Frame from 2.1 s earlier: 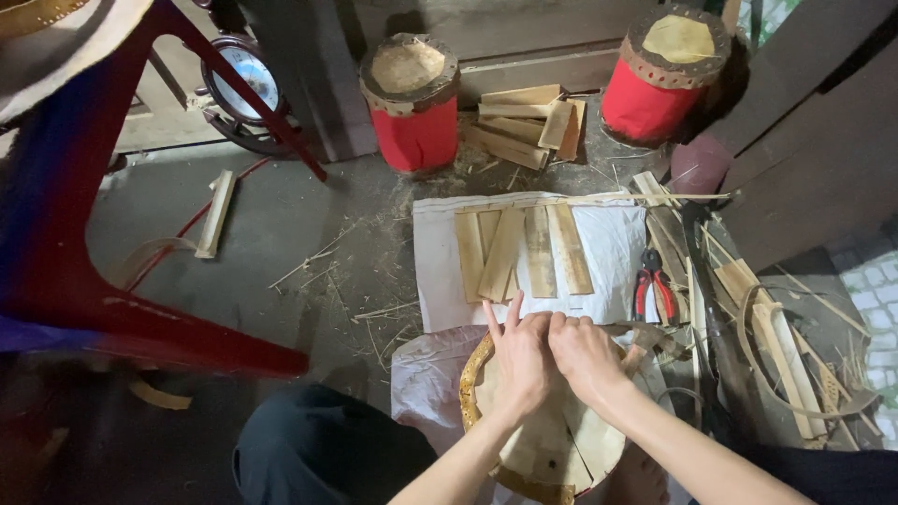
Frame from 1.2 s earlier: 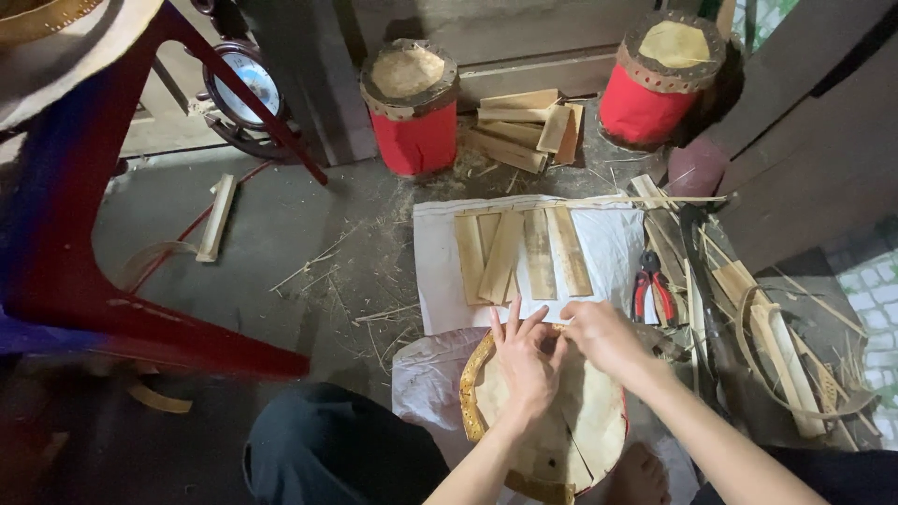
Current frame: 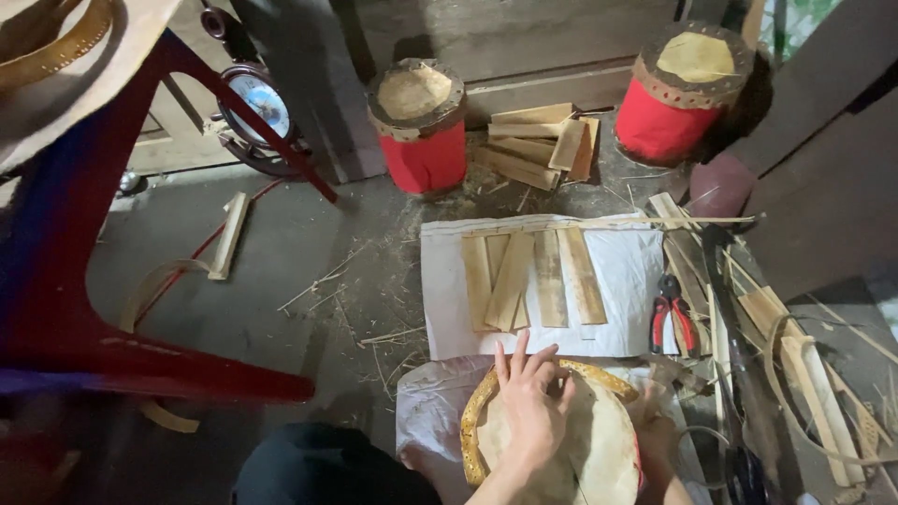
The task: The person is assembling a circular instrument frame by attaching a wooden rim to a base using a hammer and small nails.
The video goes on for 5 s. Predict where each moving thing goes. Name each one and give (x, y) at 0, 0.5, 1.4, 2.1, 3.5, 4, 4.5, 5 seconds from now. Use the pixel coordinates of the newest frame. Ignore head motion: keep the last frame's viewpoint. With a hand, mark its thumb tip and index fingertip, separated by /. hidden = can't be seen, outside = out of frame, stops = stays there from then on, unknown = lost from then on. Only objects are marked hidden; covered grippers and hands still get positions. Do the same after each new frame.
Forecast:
claw hammer with wooden handle: (650, 401) (669, 399) (669, 394) (664, 411) (726, 411) (631, 449) (630, 444) (627, 439)
right hand: (623, 397)/(643, 386) (656, 419)/(670, 425) (663, 401)/(666, 413) (658, 401)/(670, 423) (700, 455)/(692, 438) (631, 497)/(621, 495) (624, 495)/(625, 493) (619, 488)/(626, 487)

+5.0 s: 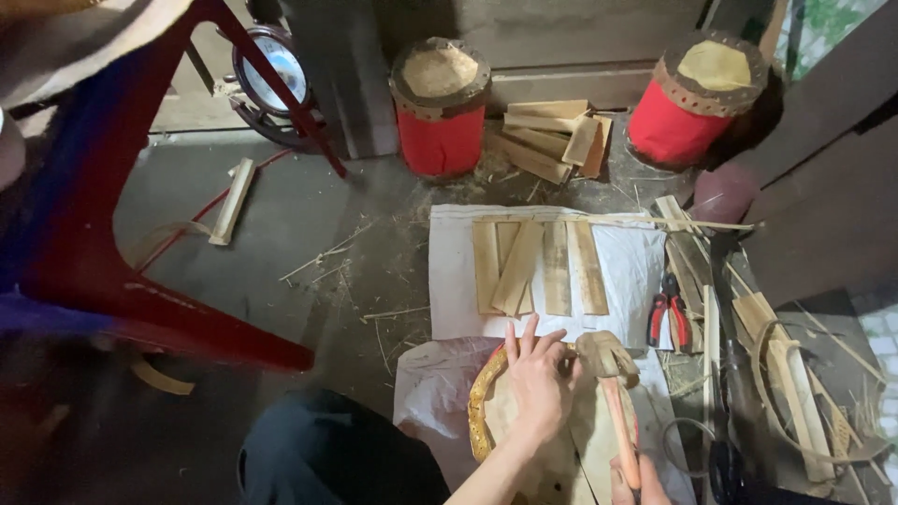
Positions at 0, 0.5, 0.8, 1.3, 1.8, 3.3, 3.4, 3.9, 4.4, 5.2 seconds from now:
claw hammer with wooden handle: (620, 425) (619, 428) (611, 430) (619, 428) (621, 420) (691, 405) (686, 405) (680, 409) stops
left hand: (572, 362)/(565, 366) (571, 360)/(564, 367) (568, 361)/(567, 366) (570, 358)/(571, 363) (571, 358)/(567, 362) (572, 363)/(570, 361) (572, 362)/(571, 361) (568, 363)/(569, 361) (565, 360)/(573, 359) (557, 352)/(568, 343)
right hand: (610, 470)/(617, 469) (612, 474)/(605, 476) (606, 463)/(610, 444) (610, 463)/(613, 439) (613, 465)/(620, 438) (660, 425)/(682, 423) (655, 421)/(682, 413) (614, 366)/(614, 334) (586, 362)/(571, 348) (580, 360)/(571, 347)

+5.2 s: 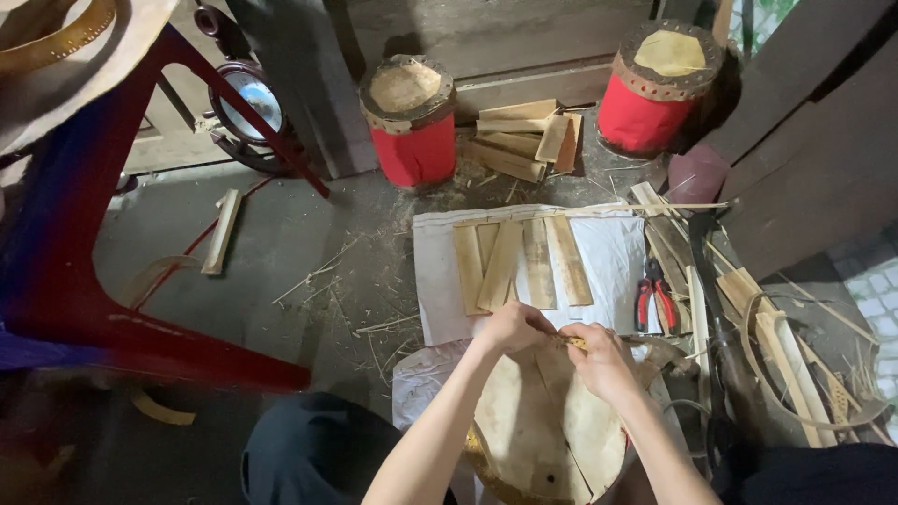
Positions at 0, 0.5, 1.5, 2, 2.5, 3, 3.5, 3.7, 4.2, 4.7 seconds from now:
left hand: (544, 341)/(555, 331) (548, 344)/(549, 334) (548, 344)/(556, 331) (549, 345)/(556, 330) (549, 348)/(551, 337) (556, 346)/(554, 348) stops
right hand: (570, 348)/(560, 336) (561, 357)/(557, 332) (561, 340)/(558, 339) (558, 339)/(557, 340) (560, 342)/(558, 343) (564, 342)/(562, 344) (566, 342)/(557, 332) (564, 345)/(560, 341) (562, 346)/(561, 348) (648, 370)/(650, 374)

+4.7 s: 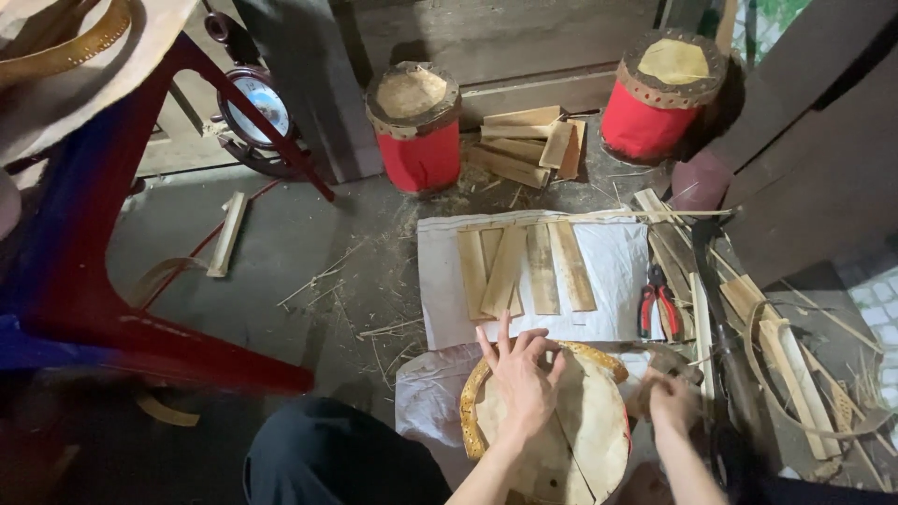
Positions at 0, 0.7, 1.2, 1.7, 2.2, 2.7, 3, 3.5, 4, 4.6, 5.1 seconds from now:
claw hammer with wooden handle: (650, 384) (644, 397) (682, 380) (599, 413) (605, 414) (600, 414) (598, 413) (609, 418) (612, 415) (625, 419) (683, 426)
right hand: (650, 377)/(652, 380) (621, 400)/(632, 418) (662, 393)/(670, 402) (603, 454)/(603, 437) (608, 459)/(601, 440) (605, 461)/(606, 442) (604, 462)/(612, 441) (605, 463)/(609, 441) (607, 462)/(609, 440) (621, 468)/(620, 449) (672, 461)/(663, 443)

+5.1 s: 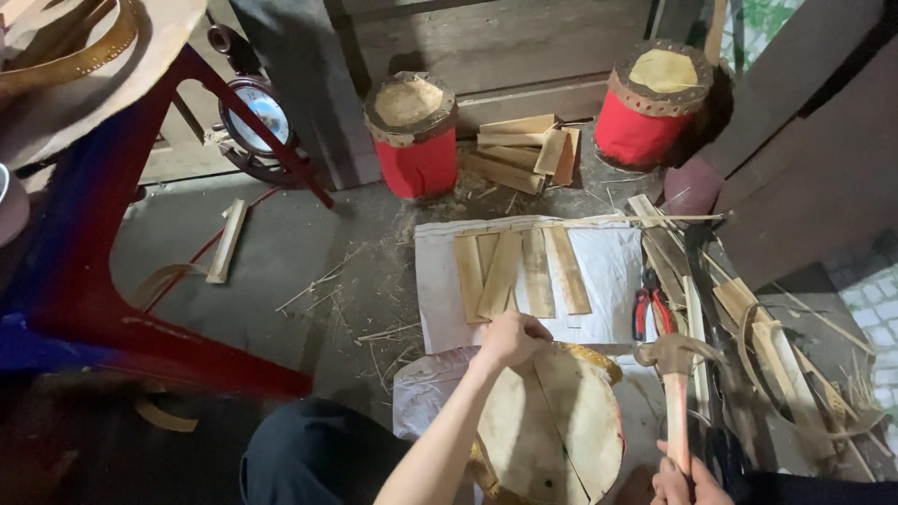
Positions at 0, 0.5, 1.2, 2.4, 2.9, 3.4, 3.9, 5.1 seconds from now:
claw hammer with wooden handle: (678, 425) (654, 427) hidden (603, 420) (608, 420) (578, 333) (570, 317) (572, 316)
left hand: (543, 344)/(551, 341) (553, 346)/(549, 345) (562, 346)/(555, 342) (557, 344)/(546, 345) (553, 349)/(547, 346) (553, 348)/(544, 346) (551, 346)/(545, 344) (557, 356)/(551, 347)
right hand: (667, 459)/(658, 443) (649, 465)/(638, 451) unknown

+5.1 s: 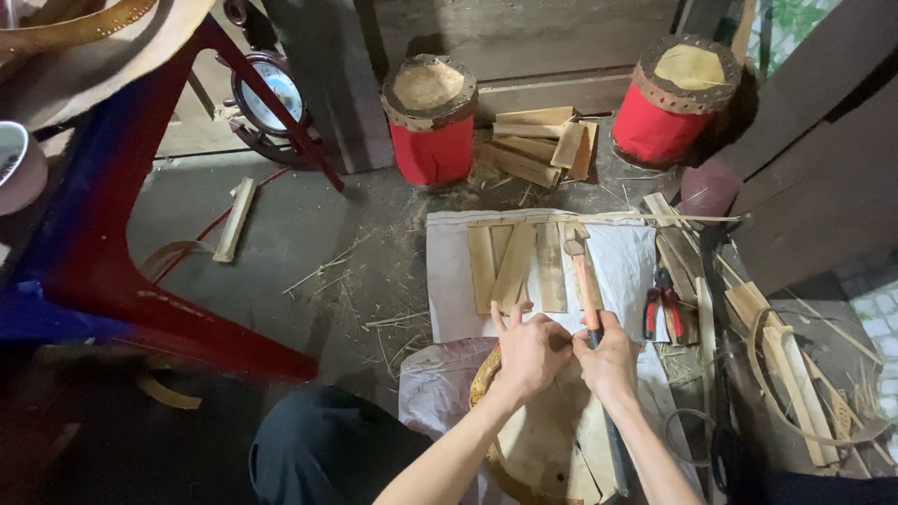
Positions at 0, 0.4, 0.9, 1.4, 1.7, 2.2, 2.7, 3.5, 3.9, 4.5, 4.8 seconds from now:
claw hammer with wooden handle: (591, 311) (587, 313) (623, 400) (619, 410) (614, 405) (627, 408) (630, 408) (700, 419) (678, 422) (653, 407) hidden
right hand: (580, 336)/(583, 327) (580, 340)/(582, 328) (621, 433)/(617, 419) (625, 448)/(629, 400) (622, 444)/(630, 399) (628, 443)/(635, 399) (627, 443)/(636, 398) (679, 438)/(709, 415) (662, 440)/(689, 421) (668, 453)/(674, 437) (622, 364)/(619, 344)

